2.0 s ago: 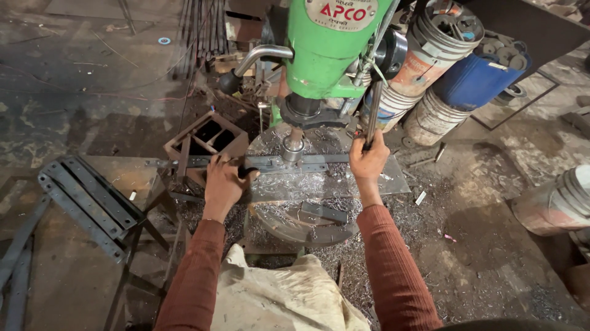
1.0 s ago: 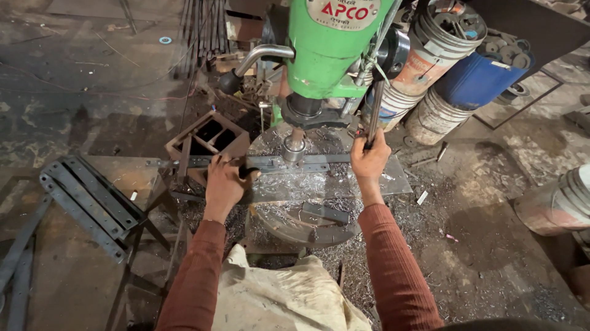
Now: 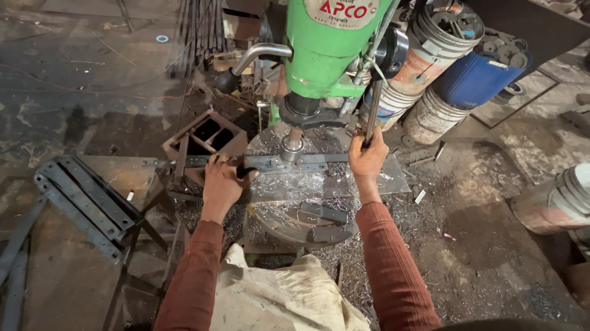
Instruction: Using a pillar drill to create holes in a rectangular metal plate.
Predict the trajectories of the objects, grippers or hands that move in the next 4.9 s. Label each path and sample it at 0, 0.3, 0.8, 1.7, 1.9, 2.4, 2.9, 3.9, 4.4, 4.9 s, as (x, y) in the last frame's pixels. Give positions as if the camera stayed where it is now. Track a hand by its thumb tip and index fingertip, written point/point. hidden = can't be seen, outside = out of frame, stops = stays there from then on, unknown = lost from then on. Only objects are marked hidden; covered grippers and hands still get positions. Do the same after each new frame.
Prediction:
flat steel plate with holes: (271, 165) (271, 165) (270, 165) (270, 165) (268, 166) (267, 167) (263, 179) (214, 252) (61, 203) (55, 200)
left hand: (257, 172)/(237, 163) (258, 172)/(240, 165) (258, 172)/(237, 164) (256, 173)/(240, 164) (253, 174)/(239, 164) (254, 173)/(236, 159) (253, 189)/(247, 170) (217, 291)/(216, 286) (99, 217)/(71, 206) (101, 224)/(86, 217)
right hand: (361, 133)/(365, 139) (362, 133)/(364, 137) (361, 132)/(363, 135) (359, 131)/(362, 134) (357, 126)/(358, 126) (366, 143)/(367, 138) (376, 149)/(378, 149) (374, 143)/(379, 140) (373, 144)/(376, 148) (372, 147)/(377, 153)

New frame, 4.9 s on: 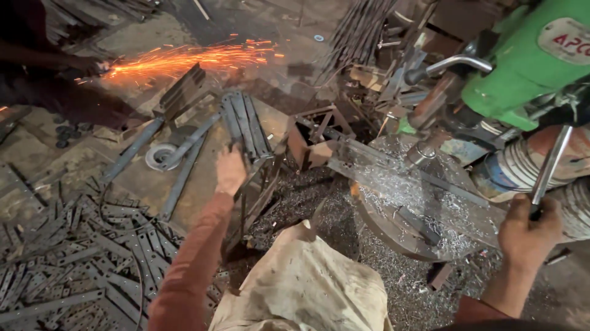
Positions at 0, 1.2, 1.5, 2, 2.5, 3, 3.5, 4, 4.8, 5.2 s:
flat steel plate with holes: (183, 177) (207, 156) (213, 165) (215, 174) (225, 164) (315, 221) (339, 215) (396, 247) (359, 234) (359, 225)
chrome drill feed lever: (550, 167) (547, 166) (546, 171) (556, 180) (550, 181) (549, 177) (539, 175) (547, 175) (543, 173) (539, 175)
left hand: (244, 156)/(238, 147) (208, 167)/(205, 165) (221, 181)/(205, 160) (215, 175)/(202, 171) (231, 171)/(232, 174) (320, 211)/(332, 212) (343, 211)/(342, 204) (395, 251)/(395, 253) (364, 242)/(358, 247) (366, 229)/(360, 231)

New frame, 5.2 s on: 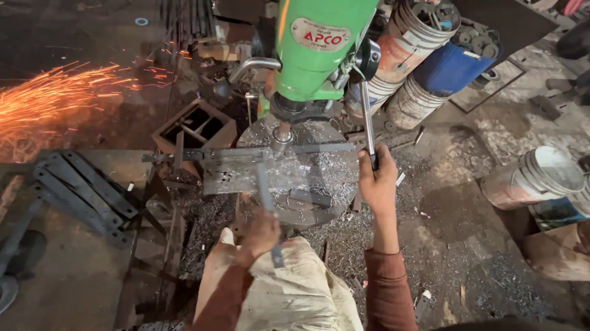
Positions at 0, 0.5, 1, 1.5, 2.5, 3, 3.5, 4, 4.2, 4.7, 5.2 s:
flat steel plate with holes: (269, 215) (262, 205) (254, 167) (248, 159) (252, 154) (259, 154) (251, 148) stops
chrome drill feed lever: (368, 120) (368, 120) (369, 121) (371, 119) (383, 110) (385, 108) (387, 106) (376, 104) (377, 113) (372, 106) (375, 102)
left hand: (276, 216)/(273, 219) (255, 219)/(254, 205) (244, 174)/(246, 165) (241, 165)/(238, 160) (242, 162)/(242, 153) (247, 160)/(250, 152) (245, 155)/(240, 149) (243, 159)/(231, 146) (244, 159)/(231, 145) (243, 157)/(232, 145) (246, 157)/(237, 146)
right hand: (362, 152)/(367, 159) (362, 151)/(365, 154) (364, 151)/(367, 156) (364, 151)/(367, 154) (381, 147)/(384, 150) unknown

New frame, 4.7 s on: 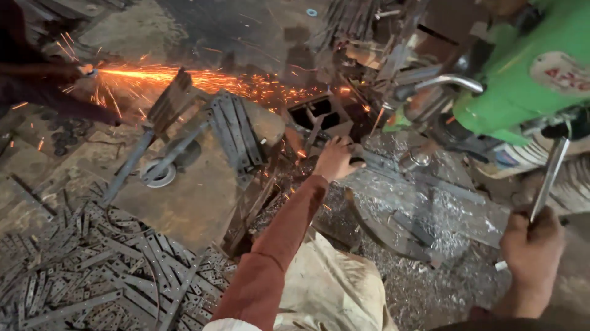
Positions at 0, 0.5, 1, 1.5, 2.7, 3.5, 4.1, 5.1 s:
flat steel plate with holes: (373, 165) (373, 164) (368, 165) (365, 165) (361, 168) stops
chrome drill feed lever: (548, 182) (555, 180) (542, 187) (533, 188) (522, 187) (518, 188) stops
left hand: (364, 166)/(360, 151) (366, 167)/(363, 153) (361, 166)/(358, 154) (358, 170)/(356, 157) (356, 171)/(352, 160) stops
right hand: (520, 219)/(517, 223) (522, 218)/(520, 228) (514, 220)/(513, 217) (503, 221)/(504, 217) (493, 211)/(494, 213) (491, 212)/(490, 214) (489, 210)/(491, 213) (487, 207)/(490, 211)

